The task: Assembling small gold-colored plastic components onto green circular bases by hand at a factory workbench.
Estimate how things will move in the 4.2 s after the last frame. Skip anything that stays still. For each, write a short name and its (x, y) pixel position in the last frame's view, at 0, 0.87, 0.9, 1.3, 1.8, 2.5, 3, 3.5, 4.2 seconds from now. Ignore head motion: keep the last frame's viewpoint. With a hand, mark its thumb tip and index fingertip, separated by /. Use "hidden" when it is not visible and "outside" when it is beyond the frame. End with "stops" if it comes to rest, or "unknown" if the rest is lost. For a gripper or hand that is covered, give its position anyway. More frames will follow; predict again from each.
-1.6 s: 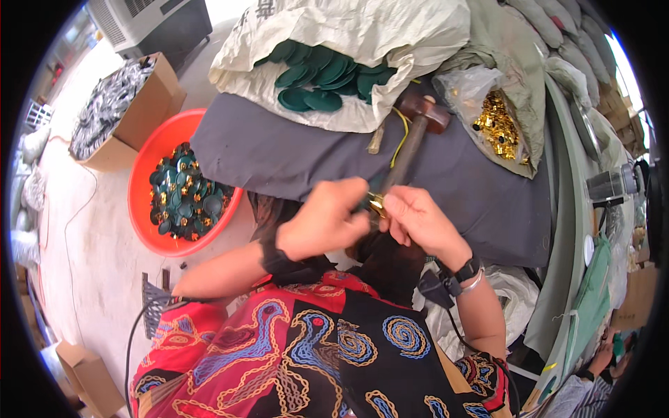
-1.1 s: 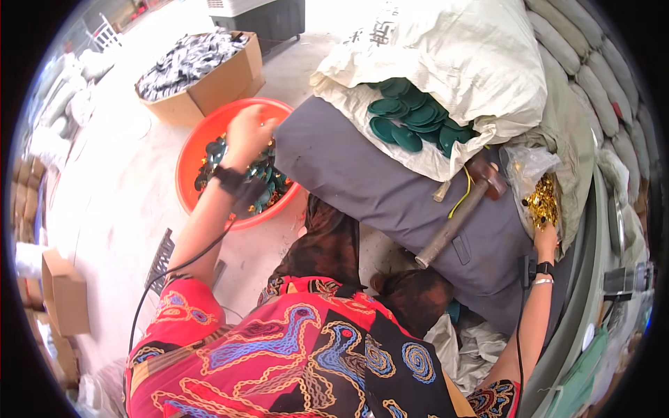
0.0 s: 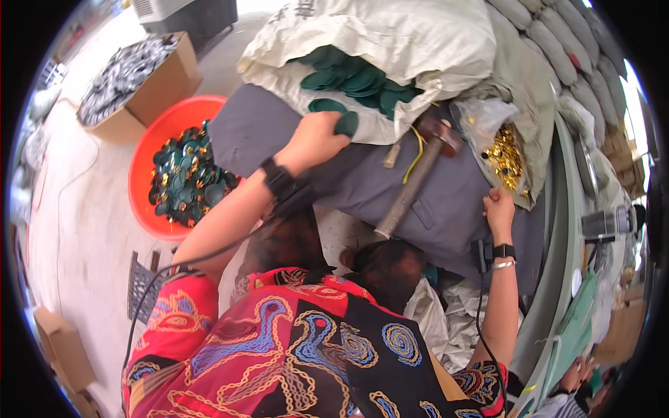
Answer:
green round plastic base: (346, 124) (377, 186) (381, 190) (401, 209) (408, 211) hidden hidden hidden hidden
small gold plastic component: hidden (467, 205) (458, 204) (414, 222) (414, 226) hidden hidden hidden hidden
green round plastic base: (326, 106) (326, 106) (326, 106) (326, 106) (326, 106) (326, 106) (339, 108) (386, 159) (399, 199)
small gold plastic component: hidden hidden hidden hidden hidden hidden hidden (472, 187) (413, 215)
left hand: (344, 139)/(338, 130) (379, 201)/(383, 197) (381, 205)/(386, 200) (392, 225)/(396, 214) (391, 239)/(394, 226) (185, 116)/(176, 106) (321, 122)/(326, 113) (375, 165)/(376, 174) (395, 219)/(395, 219)
right hand: (486, 197)/(489, 191) (468, 214)/(473, 198) (455, 212)/(460, 194) (406, 233)/(415, 213) (404, 230)/(406, 220) (515, 187)/(518, 182) (503, 185)/(508, 183) (472, 192)/(469, 181) (411, 225)/(411, 206)

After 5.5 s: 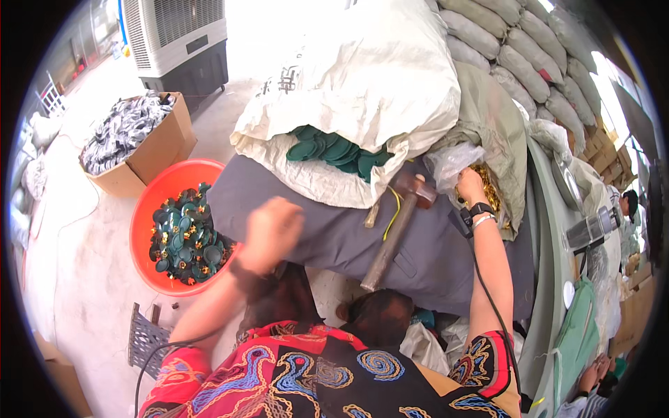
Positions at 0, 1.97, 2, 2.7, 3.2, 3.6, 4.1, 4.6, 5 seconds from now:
green round plastic base: hidden (297, 151) (297, 151) (356, 225) (378, 270) (386, 273) (204, 193) hidden hidden
small gold plastic component: hidden (445, 264) (444, 263) (415, 272) (390, 282) (299, 237) (214, 189) hidden hidden
left hand: (298, 217)/(298, 214) (322, 184)/(326, 181) (313, 171)/(317, 168) (348, 240)/(351, 236) (373, 284)/(371, 281) (372, 298)/(377, 285) (203, 196)/(204, 189) (303, 168)/(298, 156) (303, 170)/(300, 171)
right hand: (459, 176)/(459, 175) (442, 268)/(445, 258) (441, 268)/(444, 257) (412, 278)/(411, 264) (387, 287)/(390, 272) (385, 286)/(382, 282) (456, 255)/(466, 241) (457, 252)/(464, 242) (451, 262)/(452, 247)

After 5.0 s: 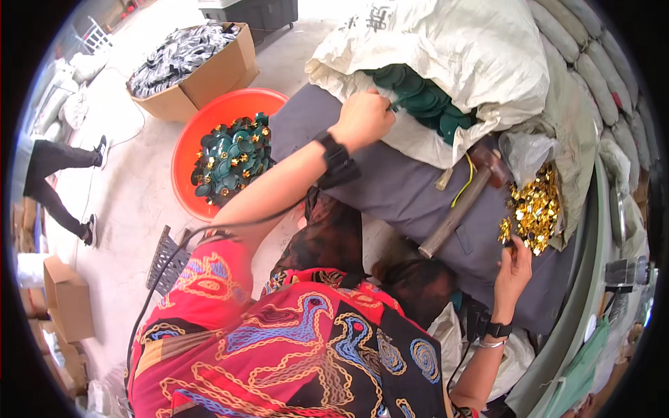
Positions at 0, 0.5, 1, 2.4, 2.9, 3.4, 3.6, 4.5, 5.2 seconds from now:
green round plastic base: (391, 106) (437, 224) (435, 229) hidden hidden hidden hidden hidden hidden
small gold plastic component: (513, 249) (447, 245) (440, 243) hidden hidden hidden hidden hidden hidden
green round plastic base: hidden hidden hidden hidden hidden hidden (371, 82) (465, 233) (466, 245)
small gold plastic component: hidden hidden hidden hidden hidden hidden (495, 230) (472, 251) (336, 154)
left hand: (386, 113)/(382, 113) (429, 235)/(426, 240) (423, 245)/(414, 241) (379, 96)/(382, 86) (376, 84)/(378, 74) (365, 75)/(360, 72) (366, 89)/(360, 88) (454, 241)/(451, 239) (438, 262)/(449, 252)
right hand: (506, 253)/(512, 238) (440, 248)/(448, 234) (434, 253)/(448, 234) (495, 233)/(505, 229) (485, 234)/(490, 230) (490, 234)/(498, 233) (489, 234)/(499, 232) (461, 257)/(471, 243) (459, 254)/(450, 257)

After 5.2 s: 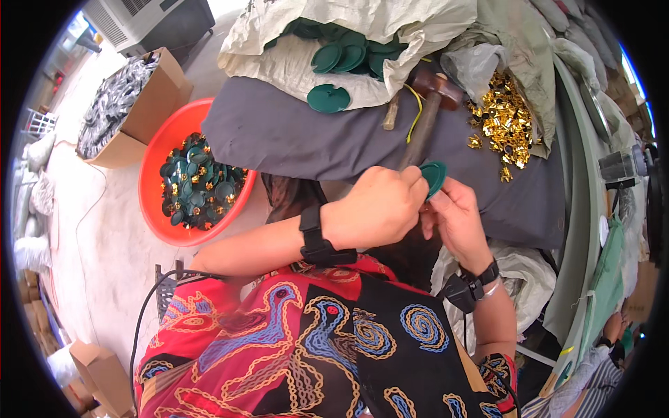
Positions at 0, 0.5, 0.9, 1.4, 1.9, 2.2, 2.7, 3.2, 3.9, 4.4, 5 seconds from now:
green round plastic base: (432, 178) (172, 129) hidden hidden hidden hidden hidden hidden hidden hidden hidden
small gold plastic component: (264, 133) (179, 122) hidden hidden hidden hidden hidden hidden hidden hidden hidden
green round plastic base: (328, 98) (328, 98) (328, 98) (328, 99) (399, 166) (406, 163) (382, 167) hidden hidden hidden hidden
small gold plastic component: (506, 175) (506, 175) (502, 175) (457, 177) (407, 183) (403, 183) (393, 177) hidden hidden hidden hidden
small gold plastic component: (475, 141) (475, 141) (475, 141) (475, 141) (475, 141) (475, 141) (475, 141) (472, 156) (468, 175) hidden hidden
left hand: (407, 205)/(415, 191) (171, 132)/(177, 129) (301, 103)/(293, 98) (334, 112)/(316, 87) (399, 185)/(398, 176) (400, 195)/(394, 188) (366, 176)/(367, 170) (192, 101)/(178, 90) (308, 69)/(309, 59) (297, 64)/(295, 58) (295, 66)/(289, 67)
right hand: (428, 190)/(420, 197) (497, 166)/(508, 163) (501, 177)/(509, 173) (458, 186)/(456, 165) (414, 192)/(416, 171) (414, 191)/(417, 173) (410, 174)/(395, 174) (473, 150)/(472, 135) (460, 180)/(464, 171) (466, 174)/(467, 175) (471, 190)/(472, 187)

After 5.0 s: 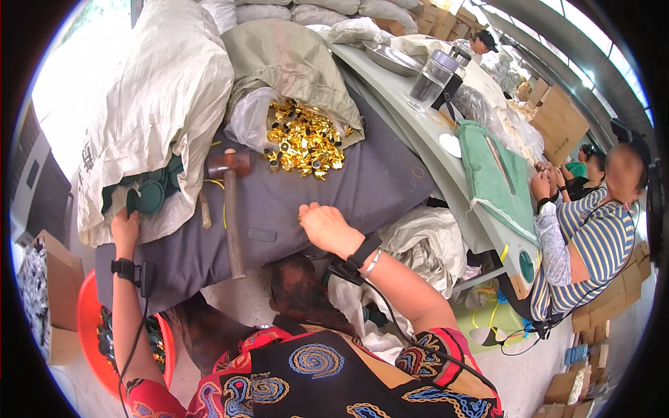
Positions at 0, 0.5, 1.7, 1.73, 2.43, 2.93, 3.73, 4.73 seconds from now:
green round plastic base: (132, 202) (160, 228) (163, 236) (164, 239) (163, 231) (223, 232) (240, 252) (238, 255)
small gold plastic component: hidden (290, 208) (289, 210) (290, 214) (292, 205) (265, 236) (238, 267) (233, 275)
left hand: (134, 211)/(132, 213) (156, 233)/(160, 235) (162, 241)/(168, 245) (163, 242)/(168, 247) (162, 235)/(167, 238) (226, 246)/(228, 244) (248, 278)/(241, 277) (238, 274)/(243, 268)
right hand: (308, 219)/(309, 216) (287, 215)/(290, 203) (285, 222)/(284, 210) (284, 224)/(283, 212) (287, 215)/(287, 206) (278, 241)/(268, 228) (255, 265)/(250, 255) (253, 275)/(238, 255)

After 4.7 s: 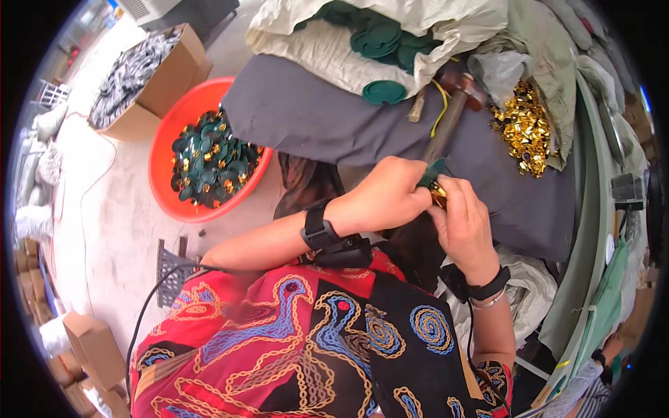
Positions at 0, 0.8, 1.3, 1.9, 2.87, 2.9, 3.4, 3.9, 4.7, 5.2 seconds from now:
small gold plastic component: (438, 194) (431, 181) (432, 194) hidden hidden hidden hidden hidden hidden hidden
green round plastic base: (385, 92) (385, 92) (385, 92) (385, 92) (385, 92) (385, 92) (386, 93) (382, 92) (410, 138) (422, 159)
small gold plastic component: hidden hidden hidden hidden hidden hidden hidden (499, 118) (452, 153) (432, 173)
left hand: (419, 190)/(424, 188) (413, 193)/(412, 186) (416, 200)/(409, 197) (427, 203)/(419, 187) (397, 154)/(400, 149) (402, 155)/(406, 151) (378, 110)/(377, 77) (382, 99)/(380, 108) (409, 152)/(408, 154) (414, 183)/(408, 173)
right hand: (431, 203)/(443, 176) (427, 183)/(426, 185) (425, 201)/(434, 186) (441, 175)/(432, 170) (477, 293)/(479, 291) (486, 281)/(486, 281) (505, 150)/(513, 130) (500, 128)/(501, 127) (453, 161)/(453, 145) (433, 181)/(436, 162)

